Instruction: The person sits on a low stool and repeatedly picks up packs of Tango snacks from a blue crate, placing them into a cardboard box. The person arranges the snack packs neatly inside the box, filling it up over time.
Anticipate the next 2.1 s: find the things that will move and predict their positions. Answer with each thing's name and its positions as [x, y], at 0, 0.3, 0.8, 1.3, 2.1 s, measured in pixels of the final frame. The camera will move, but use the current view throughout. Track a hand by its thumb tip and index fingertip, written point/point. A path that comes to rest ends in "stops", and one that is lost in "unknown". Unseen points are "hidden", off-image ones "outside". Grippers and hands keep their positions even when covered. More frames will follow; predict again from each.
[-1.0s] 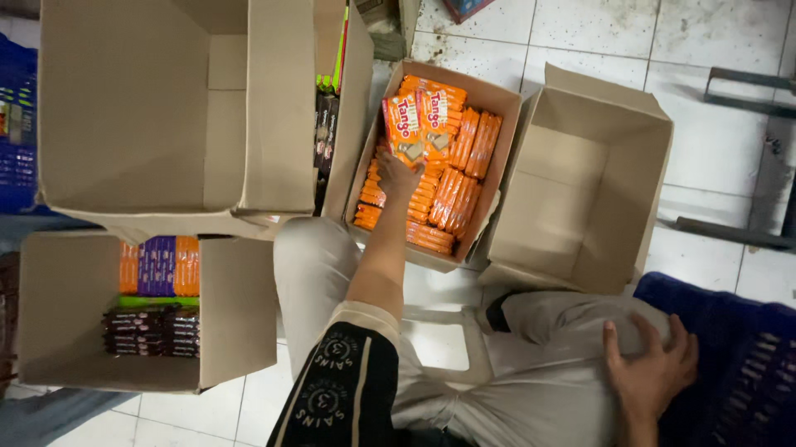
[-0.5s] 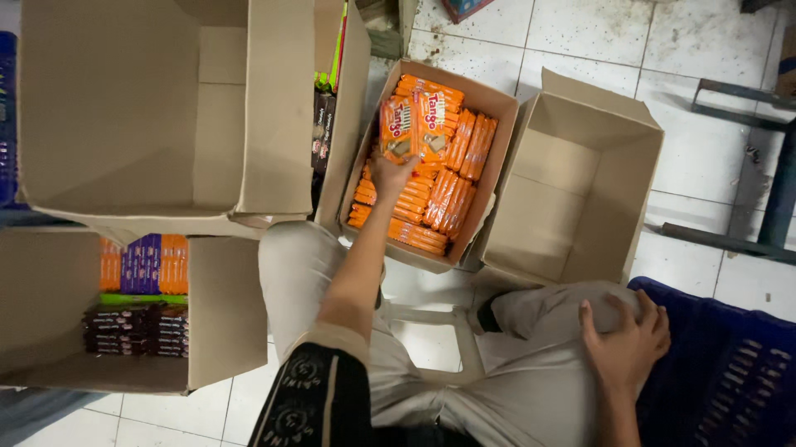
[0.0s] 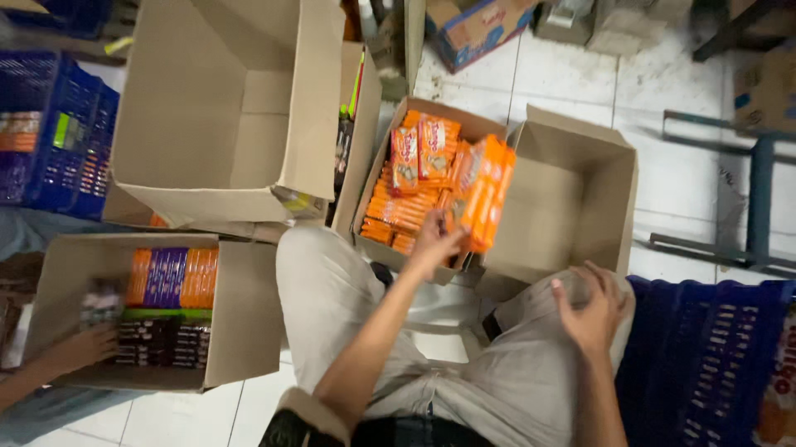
stack of orange Tango wafer packs: [484, 192] [513, 263] [507, 210] [468, 160] [477, 139]
left hand: [473, 231]/[454, 224] [506, 322]/[473, 277] [472, 210]/[463, 189] [470, 186]/[458, 154] [465, 232]/[462, 217]
right hand: [559, 288]/[575, 273] [536, 286]/[524, 266] [512, 237]/[514, 211] [499, 175]/[503, 178] [461, 159]/[484, 148]

